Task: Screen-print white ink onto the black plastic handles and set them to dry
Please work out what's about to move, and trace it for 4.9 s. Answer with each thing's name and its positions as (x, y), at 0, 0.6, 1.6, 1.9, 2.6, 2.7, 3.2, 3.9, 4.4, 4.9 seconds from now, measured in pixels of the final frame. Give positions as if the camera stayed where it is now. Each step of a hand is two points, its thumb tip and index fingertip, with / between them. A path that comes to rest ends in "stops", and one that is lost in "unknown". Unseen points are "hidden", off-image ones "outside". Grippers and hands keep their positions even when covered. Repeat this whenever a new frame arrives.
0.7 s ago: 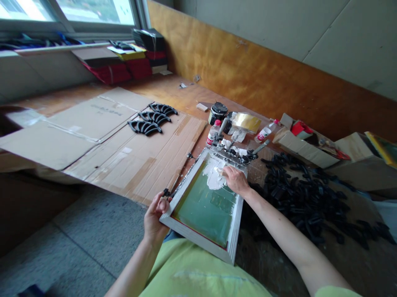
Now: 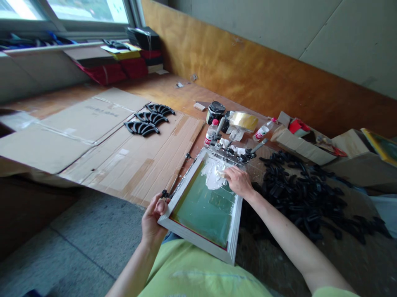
screen-printing frame with green mesh: (205, 203) (205, 201) (206, 203) (206, 202) (208, 202) (209, 203) (211, 200) (247, 172) (235, 164) (214, 200)
small wooden squeegee: (222, 173) (223, 170) (224, 171) (218, 163) (221, 160) (223, 160) (228, 154) (236, 153) stops
curved black plastic handle: hidden hidden hidden hidden hidden hidden hidden (249, 201) (219, 185) hidden
left hand: (159, 198)/(160, 195) (158, 198)/(160, 195) (158, 197)/(160, 195) (158, 197)/(160, 195) (157, 196)/(160, 195) (158, 196)/(161, 195) (157, 196)/(160, 197) (186, 134)/(201, 141) (198, 123)/(202, 132) (181, 191)/(182, 185)
right hand: (226, 174)/(223, 175) (227, 177)/(222, 176) (231, 174)/(226, 175) (223, 167)/(220, 168) (223, 165)/(221, 160) (223, 165)/(221, 159) (228, 160)/(229, 146) (247, 206)/(248, 197) (218, 188)/(215, 185) (249, 176)/(250, 166)

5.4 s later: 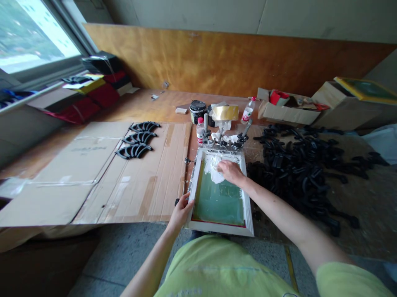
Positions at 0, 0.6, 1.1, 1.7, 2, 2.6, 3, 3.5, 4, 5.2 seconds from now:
screen-printing frame with green mesh: (220, 191) (220, 191) (230, 168) (227, 156) (227, 156) (231, 161) (220, 190) (220, 191) (220, 192) (223, 155)
small wooden squeegee: (220, 167) (222, 178) (223, 139) (223, 139) (223, 139) (223, 139) (220, 150) (222, 174) (222, 151) (228, 139)
curved black plastic handle: hidden hidden hidden (193, 191) (164, 194) stops
curved black plastic handle: hidden hidden hidden hidden (252, 186) (223, 175) hidden hidden hidden (153, 200)
left hand: (194, 200)/(192, 194) (194, 200)/(192, 194) (181, 158)/(189, 155) (194, 192)/(196, 199) (166, 196)/(166, 203) (183, 150)/(194, 147) (194, 189)/(189, 181) (195, 190)/(192, 183) (191, 184)/(190, 177) (158, 205)/(156, 218)
right hand: (223, 170)/(220, 171) (224, 179)/(219, 179) (251, 153)/(249, 151) (226, 196)/(221, 191) (255, 189)/(250, 184) (231, 180)/(225, 175) (223, 155)/(221, 147) (225, 176)/(222, 179) (222, 154)/(220, 143) (256, 194)/(250, 195)

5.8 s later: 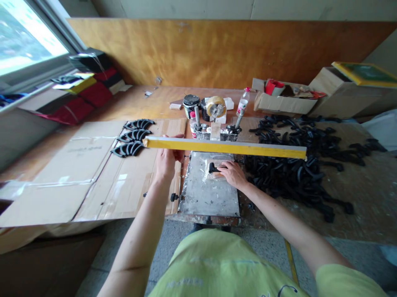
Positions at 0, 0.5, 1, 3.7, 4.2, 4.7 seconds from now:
screen-printing frame with green mesh: (222, 148) (216, 184) (216, 185) (217, 181) (216, 184) (216, 185)
small wooden squeegee: (215, 132) (212, 144) (212, 166) (214, 138) (212, 158) (212, 169)
curved black plastic handle: (215, 168) hidden hidden (142, 194) stops
left hand: (168, 137)/(183, 139) (189, 183)/(186, 175) (188, 183)/(187, 178) (176, 164)/(185, 164) (189, 180)/(187, 175) (188, 180)/(188, 176)
right hand: (221, 173)/(217, 170) (217, 148)/(215, 139) (218, 169)/(217, 171) (244, 156)/(240, 154) (219, 162)/(216, 163) (220, 169)/(216, 170)

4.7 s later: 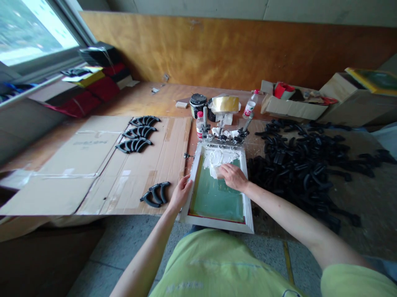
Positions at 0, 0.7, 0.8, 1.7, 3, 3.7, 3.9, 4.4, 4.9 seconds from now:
screen-printing frame with green mesh: (219, 187) (239, 144) (237, 154) (231, 149) (222, 185) (219, 186) (218, 187) (223, 182) (240, 142)
small wooden squeegee: (220, 172) (226, 132) (226, 132) (226, 132) (226, 132) (222, 174) (220, 169) (222, 132) (222, 132)
curved black plastic handle: hidden (223, 171) (224, 171) hidden (144, 196) stops
left hand: (193, 180)/(193, 176) (181, 140)/(190, 140) (182, 140)/(190, 140) unknown
right hand: (226, 172)/(221, 173) (242, 161)/(241, 157) (234, 170)/(233, 163) (257, 185)/(253, 181) (250, 157)/(247, 149) (226, 174)/(223, 176) (225, 171)/(220, 172) (238, 138)/(237, 128) (228, 173)/(226, 172)

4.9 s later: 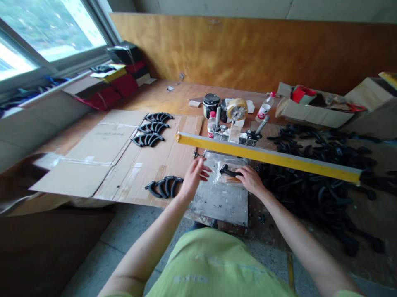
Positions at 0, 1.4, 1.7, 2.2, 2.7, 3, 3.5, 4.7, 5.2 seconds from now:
curved black plastic handle: (174, 186) (171, 174) (172, 174) (176, 173) (173, 176) (172, 176) (165, 173) (152, 156) (152, 156)
curved black plastic handle: (168, 186) (168, 186) (168, 176) (171, 175) (167, 177) (167, 176) (159, 173) (146, 155) (146, 155)
curved black plastic handle: (161, 188) (161, 188) (161, 188) (161, 188) (158, 180) (159, 178) (151, 172) (141, 156) (141, 156)
curved black plastic handle: (153, 190) (153, 190) (150, 181) (148, 185) (148, 182) (149, 182) (142, 175) (135, 157) (135, 157)
curved black plastic handle: (229, 172) hidden (132, 184) (130, 188) (132, 186) (134, 185) (128, 178) (128, 160) (128, 160)
right hand: (236, 176)/(234, 175) (169, 187)/(168, 181) (162, 187)/(161, 183) (166, 187)/(167, 185) (166, 190)/(163, 185) (168, 188)/(163, 185) (160, 184)/(155, 182) (275, 196)/(269, 189) (236, 177)/(229, 172)

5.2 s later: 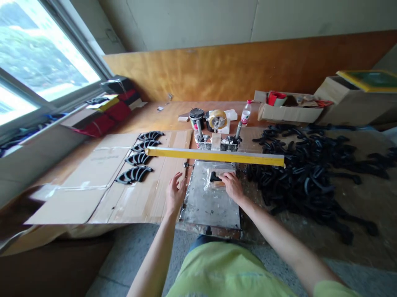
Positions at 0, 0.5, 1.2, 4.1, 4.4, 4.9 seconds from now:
screen-printing frame with green mesh: (215, 155) (216, 174) (214, 193) stops
small wooden squeegee: (216, 142) (216, 142) (213, 175) (215, 153) (215, 181) (213, 170)
curved black plastic handle: (216, 177) hidden hidden (162, 199) stops
left hand: (185, 179)/(183, 174) (166, 159)/(181, 162) (189, 190)/(189, 185) (190, 188)/(188, 181) stops
right hand: (223, 180)/(217, 177) (251, 160)/(246, 156) (217, 176)/(215, 177) (218, 157)/(215, 151) (220, 179)/(217, 180) (215, 172)/(211, 168)

